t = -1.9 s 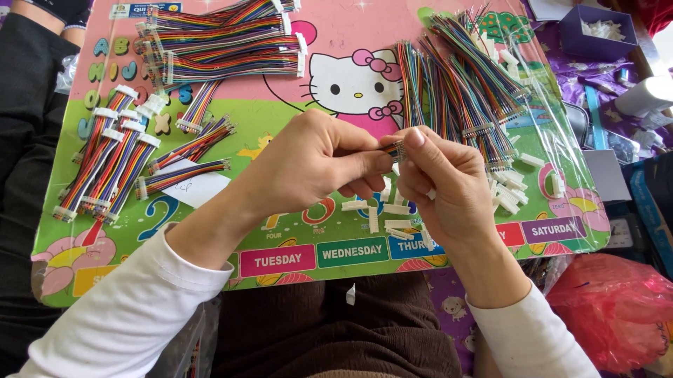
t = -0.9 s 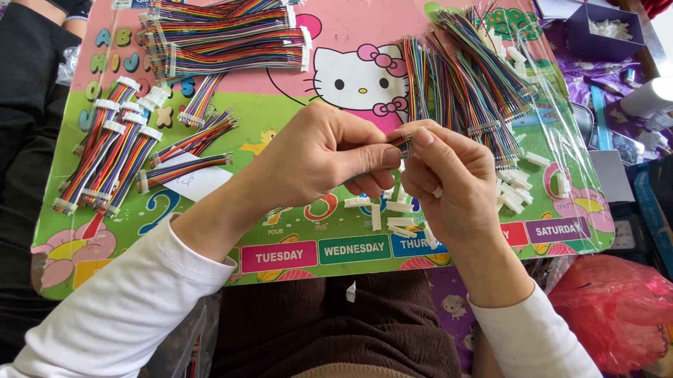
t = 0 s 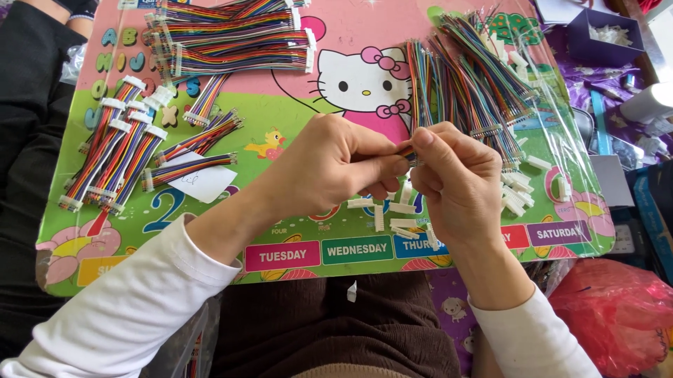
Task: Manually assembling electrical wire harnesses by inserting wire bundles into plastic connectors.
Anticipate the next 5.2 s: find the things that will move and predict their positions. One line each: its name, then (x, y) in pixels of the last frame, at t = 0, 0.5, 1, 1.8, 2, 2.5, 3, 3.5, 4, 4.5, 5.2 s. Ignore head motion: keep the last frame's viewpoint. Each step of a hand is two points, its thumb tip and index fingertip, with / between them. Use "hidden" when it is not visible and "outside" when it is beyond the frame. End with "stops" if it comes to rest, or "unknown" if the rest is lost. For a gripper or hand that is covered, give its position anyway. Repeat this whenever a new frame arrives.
rainbow ribbon cable: (403, 153) (362, 179) (364, 184) (371, 188) (370, 191) (309, 190) (308, 189) (313, 187) (313, 187) (385, 167) (384, 163)
white plastic connector: hidden hidden hidden (397, 149) (400, 150) (401, 163) (399, 165) (397, 166) (399, 167) (402, 171) (408, 174)
left hand: (399, 169)/(411, 177) (391, 176)/(390, 188) (392, 185)/(389, 194) (395, 187)/(401, 194) (395, 191)/(402, 197) (376, 184)/(371, 197) (372, 185)/(367, 197) (370, 184)/(370, 193) (371, 182)/(374, 186) (382, 184)/(381, 190) (379, 179)/(384, 184)
right hand: (425, 137)/(418, 149) (423, 176)/(411, 90) (411, 167)/(394, 152) (410, 165)/(393, 139) (413, 167)/(400, 145) (415, 164)/(394, 144) (413, 163)/(393, 145) (411, 164)/(390, 144) (412, 159)/(397, 146) (406, 159)/(401, 160) (410, 154)/(401, 152)

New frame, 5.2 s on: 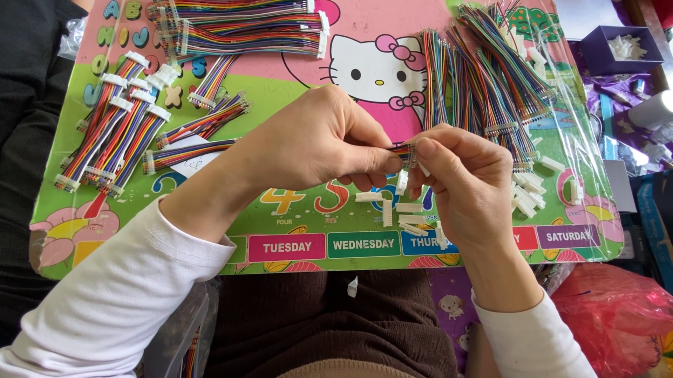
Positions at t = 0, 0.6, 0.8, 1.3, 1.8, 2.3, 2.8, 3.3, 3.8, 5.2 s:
rainbow ribbon cable: (399, 153) (314, 178) (314, 178) (312, 175) (310, 174) (311, 175) (380, 151) (349, 171) (328, 166) (385, 148)
white plastic connector: (422, 166) (414, 162) (412, 162) (405, 156) (401, 158) (399, 160) (398, 156) (402, 151) (410, 147) (403, 150)
left hand: (393, 170)/(397, 175) (386, 179)/(379, 189) (385, 180)/(378, 190) (382, 174)/(376, 183) (379, 170)/(374, 180) (377, 173)/(373, 181) (382, 168)/(374, 183) (379, 160)/(339, 178) (387, 127)/(388, 143) (376, 153)/(364, 175)
right hand: (425, 146)/(415, 143) (428, 163)/(417, 138) (428, 163)/(417, 136) (422, 159)/(410, 130) (415, 164)/(404, 135) (410, 165)/(401, 139) (400, 161)/(400, 139) (409, 156)/(402, 133) (422, 148)/(413, 126) (402, 158)/(405, 140)

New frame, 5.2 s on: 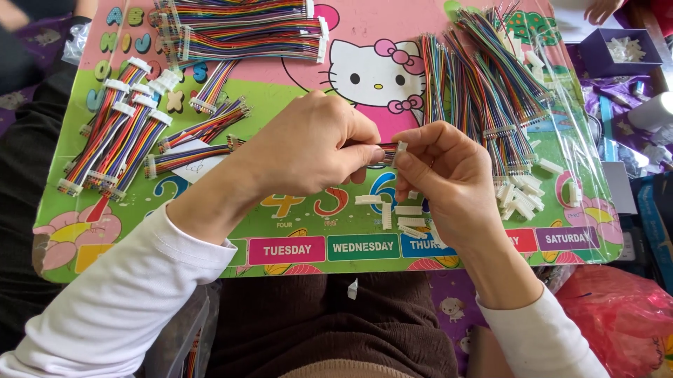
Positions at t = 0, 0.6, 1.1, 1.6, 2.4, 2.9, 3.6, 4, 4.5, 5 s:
rainbow ribbon cable: (383, 151) (390, 143) (368, 137) (361, 137) (372, 130) (275, 50) (236, 49) stops
white plastic connector: (400, 152) (400, 149) (400, 148) (402, 145) (414, 132) (386, 62) (318, 51) stops
rainbow ribbon cable: hidden hidden hidden hidden hidden hidden (420, 80) (413, 83) (403, 98) (377, 134)
small bunch of rainbow ribbon cables: hidden hidden hidden hidden hidden hidden (429, 80) (421, 83) (414, 101) (396, 125)
handful of white plastic connectors: hidden hidden hidden hidden hidden hidden (400, 187) (413, 205) (419, 204) (499, 161)
left hand: (374, 156)/(362, 177) (389, 158)/(380, 177) (371, 141)/(370, 153) (367, 143)/(364, 160) (372, 128)/(383, 140) (374, 65)/(394, 49) (418, 136)/(441, 122) (421, 143)/(412, 123) (385, 102)/(401, 93) (365, 179)/(377, 138)
right hand: (399, 161)/(402, 143) (404, 157)/(401, 143) (403, 148)/(399, 136) (406, 144)/(400, 128) (423, 138)/(421, 112) (419, 189)/(419, 146) (391, 201)/(397, 166) (394, 194)/(393, 177) (395, 189)/(389, 168) (495, 102)/(468, 96)

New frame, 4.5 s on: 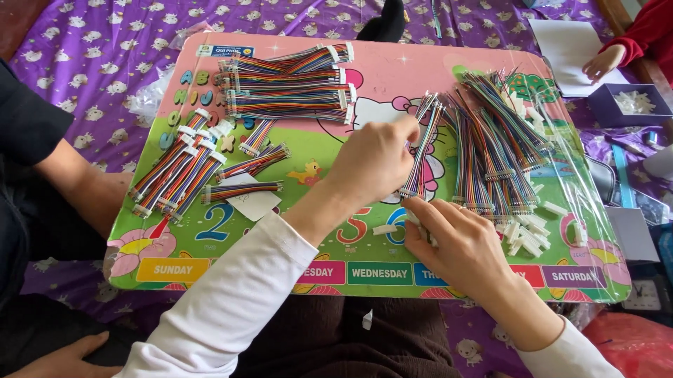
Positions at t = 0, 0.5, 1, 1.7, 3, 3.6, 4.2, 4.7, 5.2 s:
rainbow ribbon cable: (414, 147) (392, 176) (392, 176) (392, 176) (429, 118) (407, 111) (380, 113) (341, 147) (352, 213)
small bunch of rainbow ribbon cables: (424, 149) (417, 207) stops
handful of white plastic connectors: (429, 235) (498, 200) (457, 197) hidden hidden hidden hidden hidden hidden
left hand: (400, 150)/(413, 143) (382, 211)/(393, 178) (219, 200)/(217, 181) (377, 218)/(385, 184) (397, 194)/(434, 131) (406, 166)/(417, 162) (389, 138)/(400, 139) (343, 91)/(365, 85) (405, 175)/(419, 170)
right hand: (408, 221)/(403, 203) (491, 152)/(469, 146) (453, 164)/(437, 155) (415, 171)/(406, 184) (408, 166)/(415, 194) (395, 184)/(389, 195) (371, 195)/(366, 199) (360, 227)/(348, 216) (420, 157)/(410, 148)

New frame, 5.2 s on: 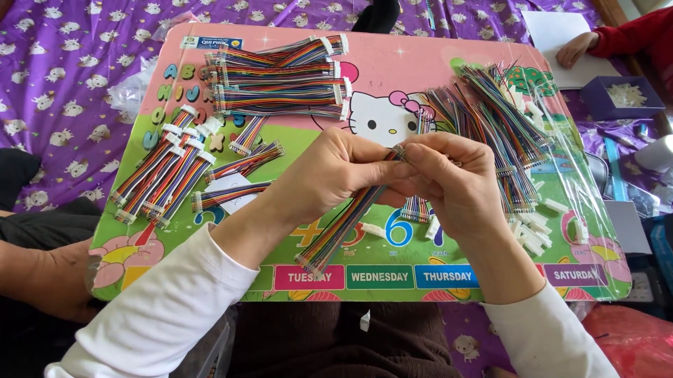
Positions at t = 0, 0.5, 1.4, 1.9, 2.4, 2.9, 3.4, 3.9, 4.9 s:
rainbow ribbon cable: (349, 212) (346, 213) (345, 215) (342, 217) (348, 214) (344, 218) (342, 219) (340, 225) (336, 223)
left hand: (405, 172)/(420, 167) (405, 173)/(419, 170) (406, 175)/(421, 168) (407, 177)/(418, 172) (406, 177)/(419, 169) (408, 178)/(420, 169) (405, 178)/(418, 171) (411, 183)/(415, 181) (398, 176)/(403, 179)
right hand: (420, 153)/(409, 144) (415, 155)/(401, 147) (412, 159)/(407, 150) (407, 164)/(406, 155) (425, 150)/(410, 153) (413, 159)/(414, 159) (409, 161)/(407, 157) (405, 160)/(398, 161) (400, 152)/(391, 154)

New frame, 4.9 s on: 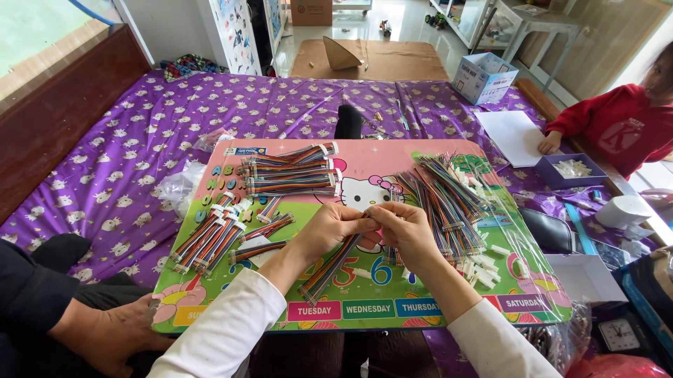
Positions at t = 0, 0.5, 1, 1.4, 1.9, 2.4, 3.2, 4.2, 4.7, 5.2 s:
rainbow ribbon cable: (334, 260) (332, 262) (326, 263) (325, 263) (325, 264) (324, 264) (320, 273) (362, 222) (326, 248) (313, 250)
white plastic connector: hidden hidden hidden hidden hidden hidden hidden (388, 219) (372, 223) (370, 226)
left hand: (373, 224)/(377, 227) (372, 226)/(376, 228) (370, 226)/(373, 228) (372, 230)/(374, 231) (372, 230)/(374, 234) (370, 228)/(374, 229) (379, 226)/(379, 236) (367, 231)/(364, 237) (369, 232)/(369, 237) (364, 239)/(361, 243)
right hand: (374, 210)/(369, 212) (373, 208)/(368, 211) (374, 212)/(369, 213) (371, 218)/(370, 219) (370, 217)/(368, 218) (372, 211)/(366, 215) (380, 205)/(373, 210) (396, 215)/(379, 205) (375, 222)/(368, 213) (377, 227)/(369, 220)

